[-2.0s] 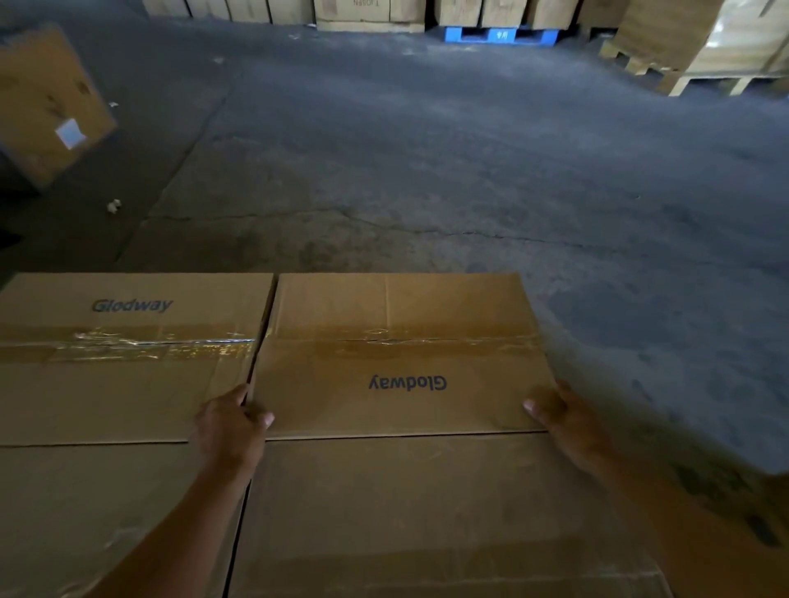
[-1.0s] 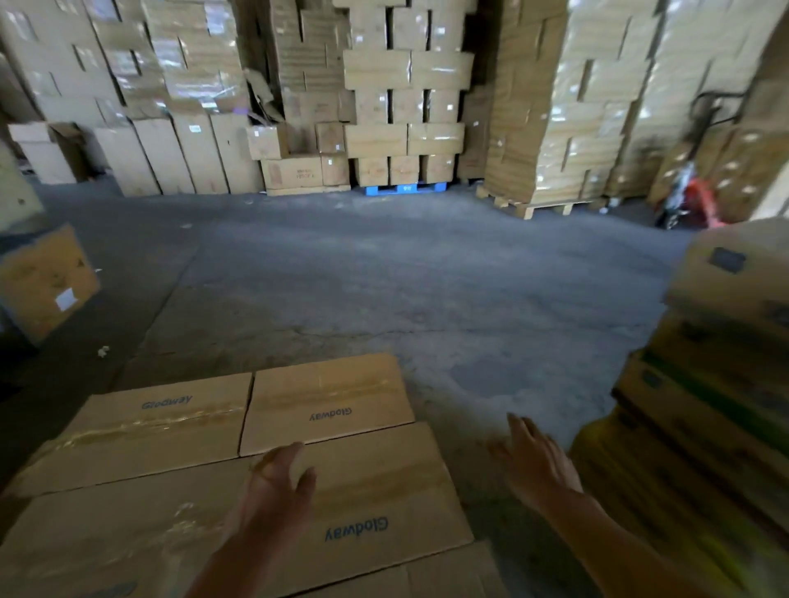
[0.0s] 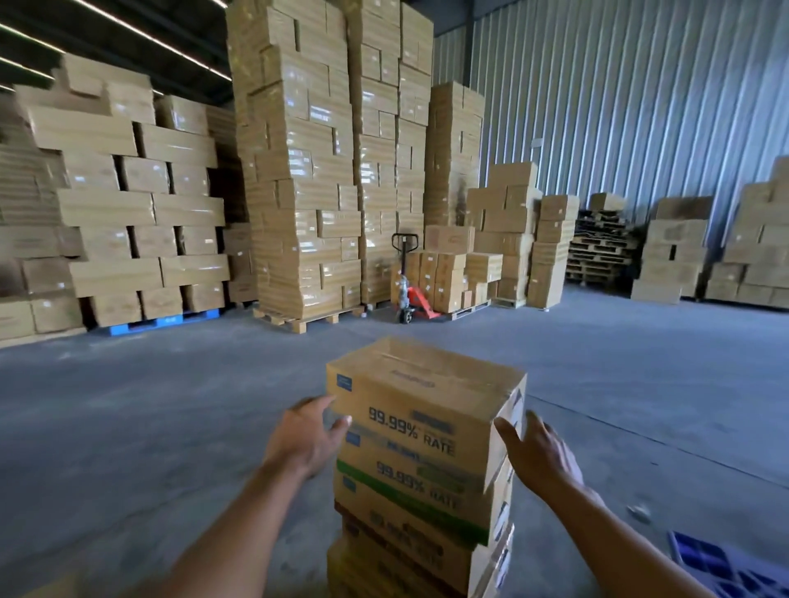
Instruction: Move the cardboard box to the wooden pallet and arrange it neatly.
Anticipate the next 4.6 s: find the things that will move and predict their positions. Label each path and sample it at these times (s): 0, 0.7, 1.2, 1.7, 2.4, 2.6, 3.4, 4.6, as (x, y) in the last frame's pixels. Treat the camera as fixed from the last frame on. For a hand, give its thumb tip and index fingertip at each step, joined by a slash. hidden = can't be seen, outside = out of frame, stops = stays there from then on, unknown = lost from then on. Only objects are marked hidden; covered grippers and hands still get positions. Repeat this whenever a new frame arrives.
Glodway box with blue stripe: (425, 407) (443, 427) (452, 435) (437, 360) (309, 367) (250, 391) outside outside
left hand: (349, 416)/(332, 396) (363, 346)/(354, 340) (361, 364)/(356, 364) (348, 315)/(342, 310) (239, 349)/(194, 343) (179, 378)/(108, 376) outside outside
right hand: (500, 414)/(526, 409) (480, 386)/(499, 399) (471, 404)/(491, 408) (457, 335)/(474, 334) (392, 334)/(398, 328) (347, 355)/(352, 347) (48, 500)/(90, 473) outside

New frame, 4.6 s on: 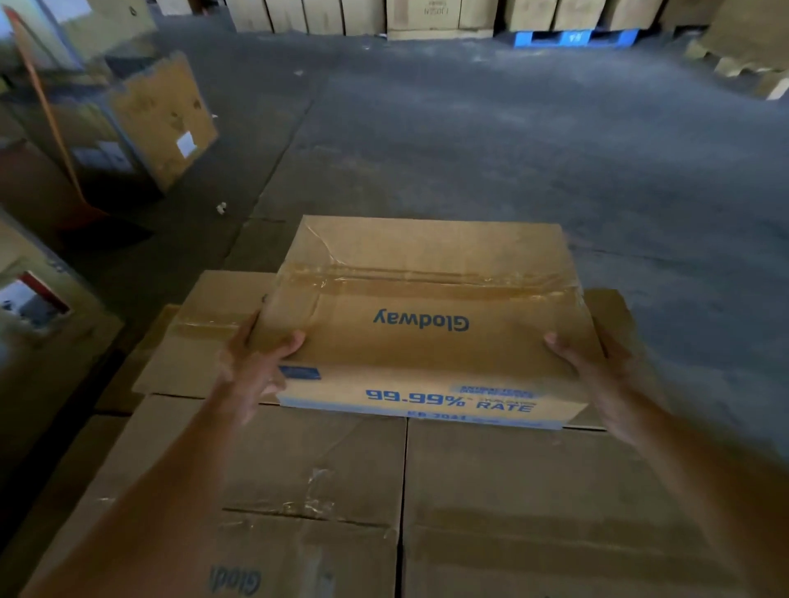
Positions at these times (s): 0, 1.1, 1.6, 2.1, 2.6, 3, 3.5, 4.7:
Glodway box with blue stripe: (425, 318) (452, 311) stops
left hand: (307, 334)/(268, 309) (502, 367)/(457, 320) unknown
right hand: (546, 336)/(559, 314) outside unknown

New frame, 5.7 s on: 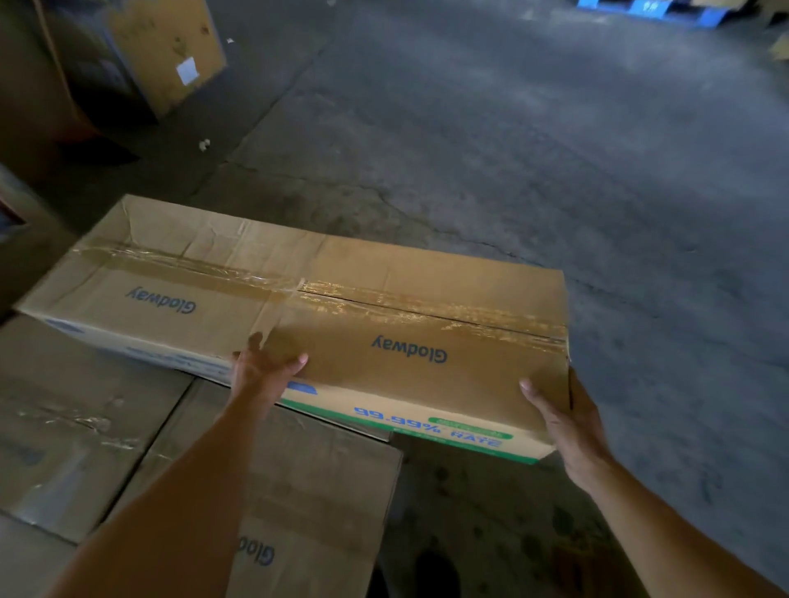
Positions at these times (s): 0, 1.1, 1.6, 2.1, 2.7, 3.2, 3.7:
Glodway box with green stripe: (419, 345) (355, 340) (359, 347) (341, 367) stops
left hand: (307, 355)/(263, 337) (252, 355)/(215, 330) (273, 350)/(242, 321) (646, 583)/(615, 502) outside outside outside
right hand: (520, 382)/(542, 366) (442, 389)/(488, 382) (455, 403)/(507, 399) outside outside outside outside

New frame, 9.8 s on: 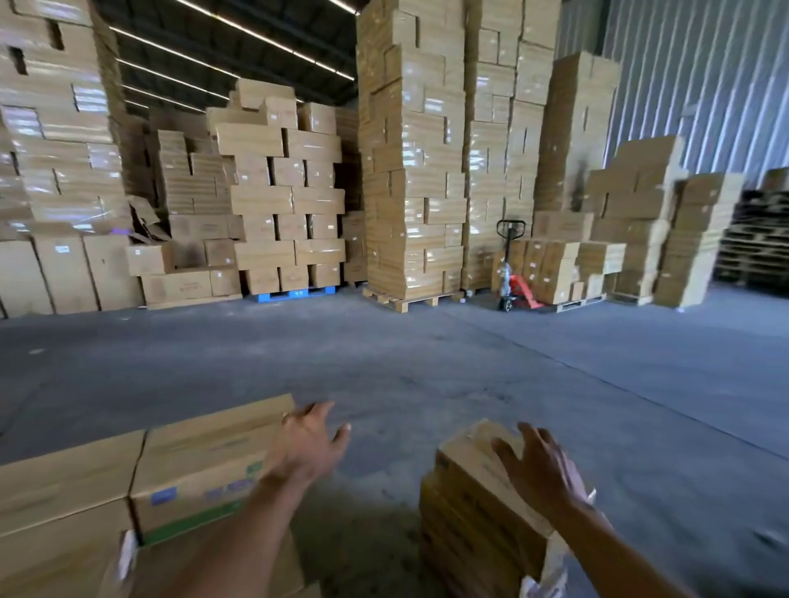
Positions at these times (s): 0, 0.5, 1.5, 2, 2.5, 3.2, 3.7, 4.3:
Glodway box with yellow stripe: (499, 487) (499, 487) (509, 474) (506, 454) (500, 429) (428, 456) (376, 506) (298, 493)
left hand: (348, 425)/(331, 409) (471, 409)/(457, 394) (459, 451)/(438, 440) (463, 426)/(448, 427) (447, 428)/(422, 411) (358, 492)/(305, 465) (292, 585)/(216, 554) (208, 547)/(149, 538)
right hand: (494, 437)/(514, 423) (572, 445)/(590, 446) (534, 512)/(564, 548) (552, 470)/(571, 485) (565, 431)/(585, 439) (515, 442)/(521, 434) (472, 475)/(474, 459) (385, 471)/(391, 458)

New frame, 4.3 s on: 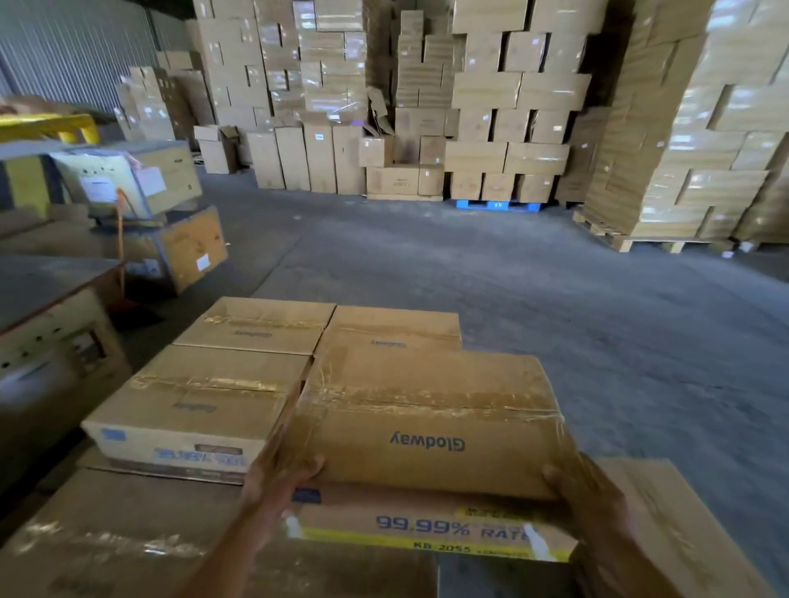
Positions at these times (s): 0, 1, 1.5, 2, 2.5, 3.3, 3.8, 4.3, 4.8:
Glodway box with yellow stripe: (425, 444) (377, 405) stops
cardboard box with yellow stripe: (678, 530) (678, 530) (678, 530) (678, 530) (678, 530) (678, 530) (678, 530) (689, 522) (766, 517)
left hand: (329, 457)/(292, 418) (292, 426)/(291, 402) (296, 440)/(275, 434) (335, 418)/(326, 406) (552, 384)/(535, 366) (669, 455)/(651, 439) (608, 479)/(593, 449) (639, 459)/(625, 453) (682, 445)/(644, 411)
right hand: (537, 474)/(551, 458) (438, 424)/(460, 418) (440, 448)/(464, 438) (466, 433)/(503, 420) (696, 435)/(735, 433) (775, 540)/outside outside outside outside

